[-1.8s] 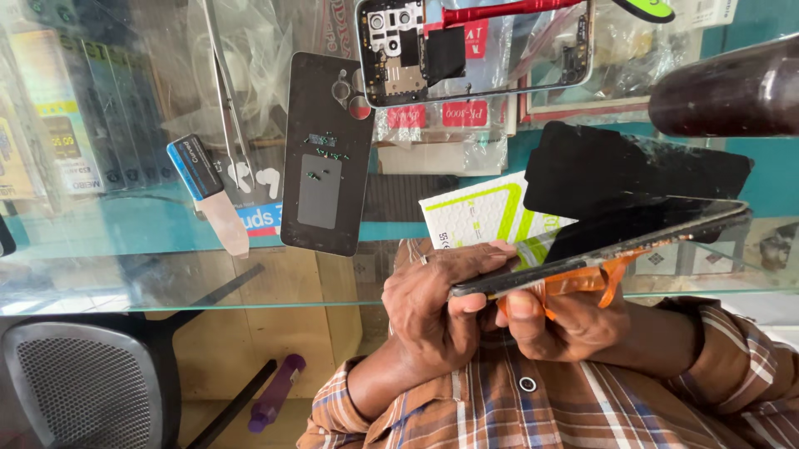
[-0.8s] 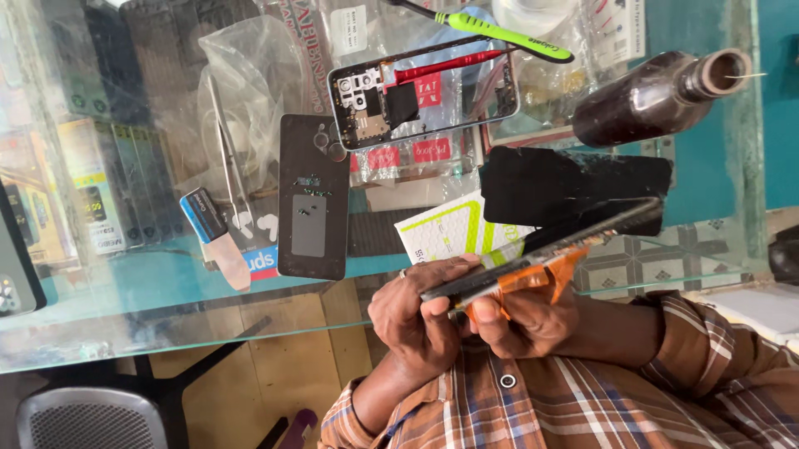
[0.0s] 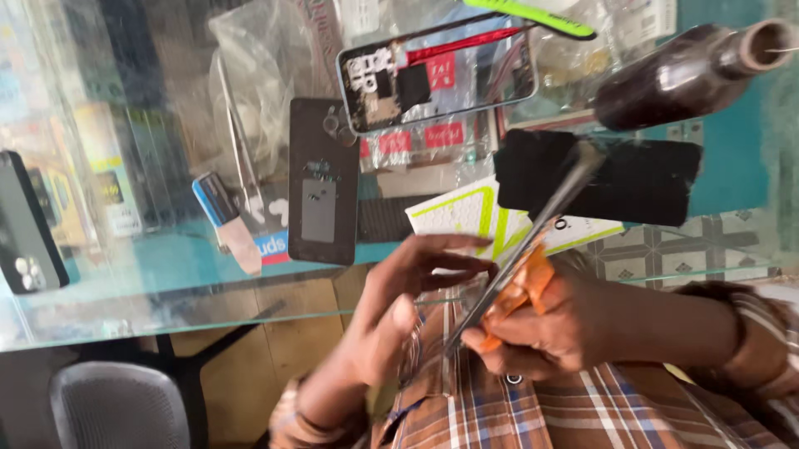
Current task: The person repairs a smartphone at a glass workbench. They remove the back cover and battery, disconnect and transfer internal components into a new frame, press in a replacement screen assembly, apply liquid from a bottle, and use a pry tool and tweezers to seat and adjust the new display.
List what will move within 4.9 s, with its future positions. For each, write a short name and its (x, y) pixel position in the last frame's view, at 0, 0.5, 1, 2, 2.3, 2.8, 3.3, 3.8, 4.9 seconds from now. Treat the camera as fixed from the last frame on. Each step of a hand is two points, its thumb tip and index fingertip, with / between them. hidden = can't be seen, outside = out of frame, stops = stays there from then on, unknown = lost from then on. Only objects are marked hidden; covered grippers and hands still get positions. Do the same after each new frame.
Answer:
opened phone chassis with circuit board: (524, 247) (513, 272) (536, 260) (488, 234) (465, 222) (459, 225) (455, 224) (464, 215) (448, 228)
white battery with orange pull tabs: (524, 268) (527, 277) (530, 285) (538, 268) (538, 235) (528, 222) (523, 217) (534, 205) (549, 188)
left hand: (427, 309)/(467, 243) (547, 194)/(586, 215) (537, 179)/(586, 208) (463, 149)/(534, 173) (414, 138)/(488, 137) (390, 144)/(464, 136) (385, 147)/(462, 136) (381, 148)/(460, 131) (359, 164)/(430, 141)
right hand: (483, 331)/(488, 334) (515, 376)/(530, 366) (528, 353)/(544, 346) (557, 324)/(564, 322) (583, 266)/(605, 277) (604, 245)/(578, 252) (586, 258)/(592, 248) (567, 233)/(578, 204) (582, 195)/(552, 183)

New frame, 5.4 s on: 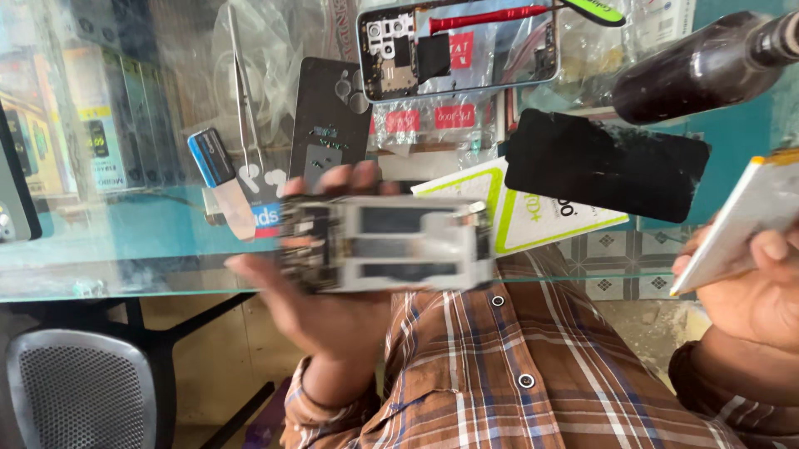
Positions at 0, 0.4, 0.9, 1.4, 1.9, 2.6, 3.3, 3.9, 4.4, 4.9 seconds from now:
opened phone chassis with circuit board: (385, 243) (495, 204) (522, 201) (239, 143) (213, 127) (249, 117) stops
white battery with orange pull tabs: (743, 222) (690, 211) (663, 204) (701, 206) (584, 204) (559, 212) (561, 216) (566, 229) (527, 189) (527, 190)
left hand: (237, 259)/(307, 194) (465, 213)/(391, 142) (446, 181)/(444, 138) (161, 212)/(82, 187) (171, 198)/(100, 176) (545, 277)/(528, 234) (533, 263)/(526, 216) (499, 269)/(493, 150) (528, 304)/(520, 216) (561, 327)/(512, 229)
right hand: (767, 243)/(742, 234) (678, 243)/(691, 204) (650, 233)/(656, 188) (693, 239)/(701, 204) (616, 234)/(593, 210) (614, 248)/(591, 189) (628, 241)/(584, 178) (617, 246)/(595, 226) (582, 244)/(552, 210) (587, 247)/(559, 212)

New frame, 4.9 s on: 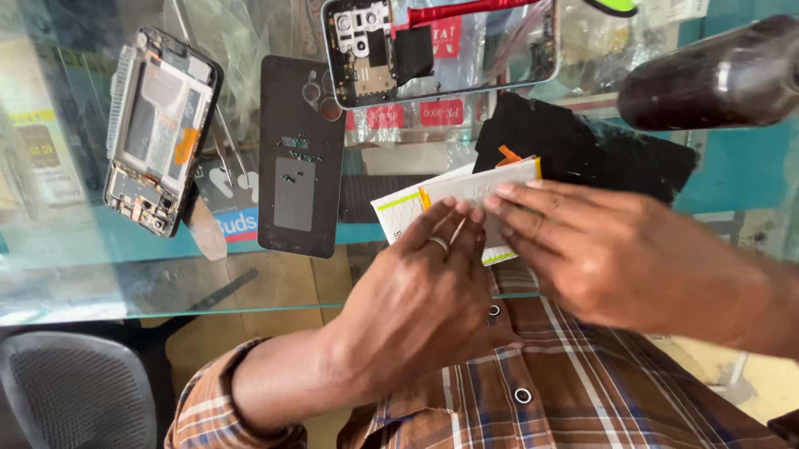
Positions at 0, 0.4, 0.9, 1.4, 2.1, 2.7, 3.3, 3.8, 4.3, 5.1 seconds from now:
white battery with orange pull tabs: (482, 197) (477, 209) (467, 184) (463, 199) (446, 198) (479, 182) (476, 192) (479, 187) (477, 158) (372, 219)
white and green packet: (443, 215) (443, 215) (443, 215) (443, 215) (443, 215) (443, 215) (443, 215) (462, 238) (481, 208) (481, 197)
left hand: (514, 346)/(466, 240) (534, 345)/(471, 266) (491, 338)/(465, 213) (445, 243)/(419, 159) (448, 240)/(374, 122) (451, 235)/(395, 103) (443, 241)/(388, 114) (447, 247)/(410, 169) (451, 240)/(391, 143) (346, 238)/(326, 206)
right hand: (545, 258)/(516, 220) (560, 277)/(534, 236) (544, 243)/(512, 204) (468, 204)/(510, 221) (427, 269)/(485, 242) (463, 301)/(514, 231) (446, 218)/(484, 212) (510, 245)/(507, 191) (512, 185)/(517, 148) (538, 244)/(536, 213)

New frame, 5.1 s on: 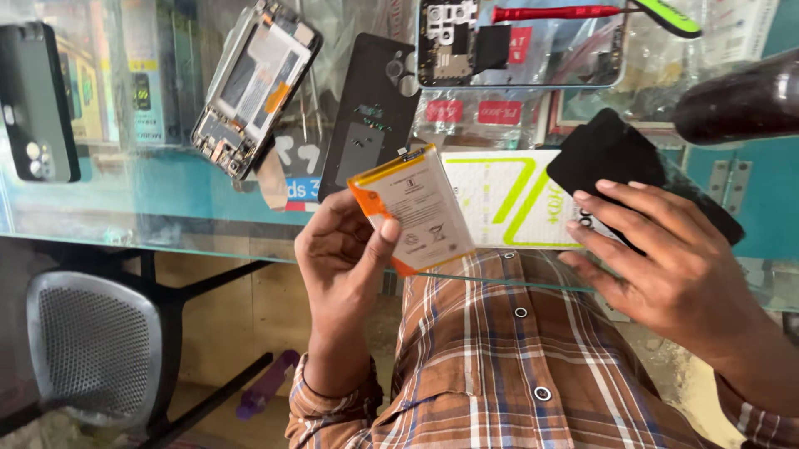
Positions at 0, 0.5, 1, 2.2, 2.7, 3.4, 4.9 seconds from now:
opened phone chassis with circuit board: (256, 90) (256, 90) (256, 90) (330, 167) (550, 211) (534, 233) (534, 219)
white battery with orange pull tabs: (415, 212) (340, 51) (402, 1) stops
black plastic sheet: (639, 177) (649, 180) (651, 181) (653, 191) (663, 196) (644, 206) (695, 128)
left hand: (392, 221)/(377, 188) (311, 52)/outside unknown
right hand: (578, 262)/(581, 230) (589, 249)/(606, 225) (588, 251)/(605, 229) (612, 269)/(644, 222) (639, 259)/(692, 206) (661, 259)/(678, 232) (665, 185)/(756, 110)

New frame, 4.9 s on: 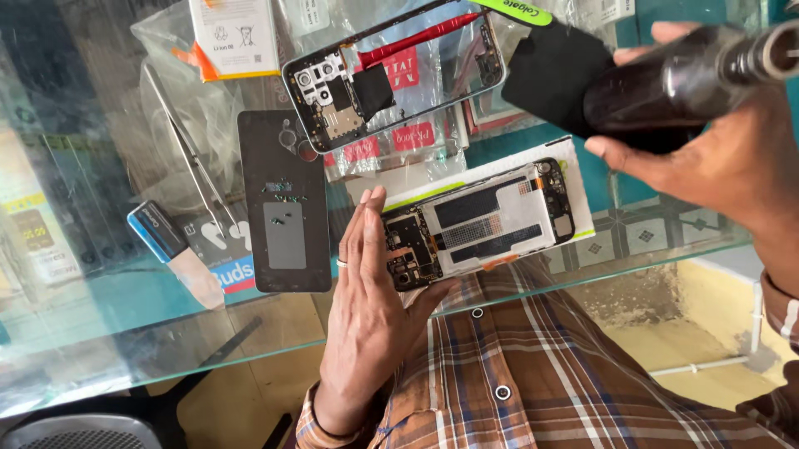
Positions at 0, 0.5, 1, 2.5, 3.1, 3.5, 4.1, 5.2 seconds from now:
opened phone chassis with circuit board: (474, 224) (471, 227) (484, 211) (490, 217) (482, 208) (486, 202) (490, 201) (473, 206)
left hand: (454, 283)/(369, 206) (449, 285)/(342, 219) (446, 271)/(371, 203) (449, 248)/(375, 185) (450, 247)/(372, 182) (459, 256)/(381, 181) (469, 254)/(418, 178) (463, 253)/(426, 183)
right hand: (591, 145)/(650, 46) (632, 160)/(693, 91) (578, 248)/(589, 190) (462, 213)/(447, 190) (494, 200)/(456, 180) (526, 259)/(518, 216) (512, 242)/(514, 233) (490, 198)/(485, 174)

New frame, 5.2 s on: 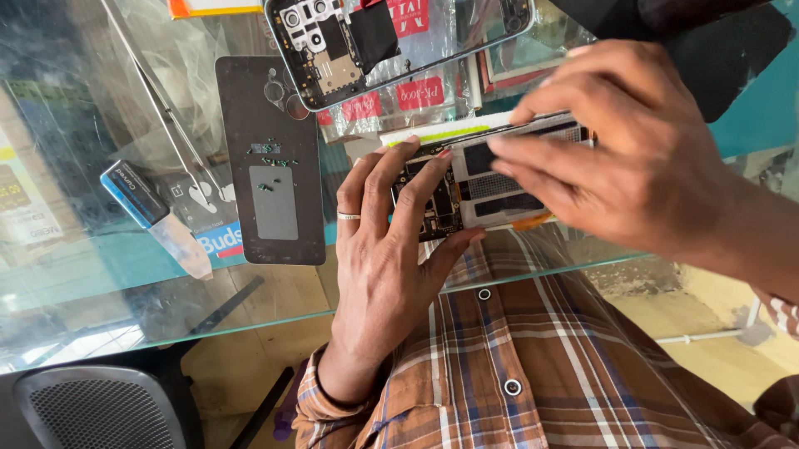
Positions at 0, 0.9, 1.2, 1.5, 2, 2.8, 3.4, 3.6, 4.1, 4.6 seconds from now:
opened phone chassis with circuit board: (493, 181) (494, 187) (498, 180) (500, 178) (499, 177) (500, 177) (524, 165) (521, 162) (529, 152) (532, 153)
left hand: (478, 235)/(440, 153) (489, 237)/(445, 150) (494, 231)/(450, 142) (498, 229)/(451, 139) (498, 232)/(452, 144) (502, 232)/(457, 145) (541, 226)/(563, 162) (534, 209)/(558, 160) (549, 204)/(558, 160) (532, 213)/(553, 174)
right hand: (514, 172)/(511, 144) (511, 164)/(486, 156) (520, 165)/(498, 156) (522, 160)/(495, 137) (515, 162)/(500, 148) (521, 168)/(498, 149) (591, 123)/(583, 91) (594, 119)/(593, 100) (587, 163)/(571, 143) (563, 161)/(584, 108)

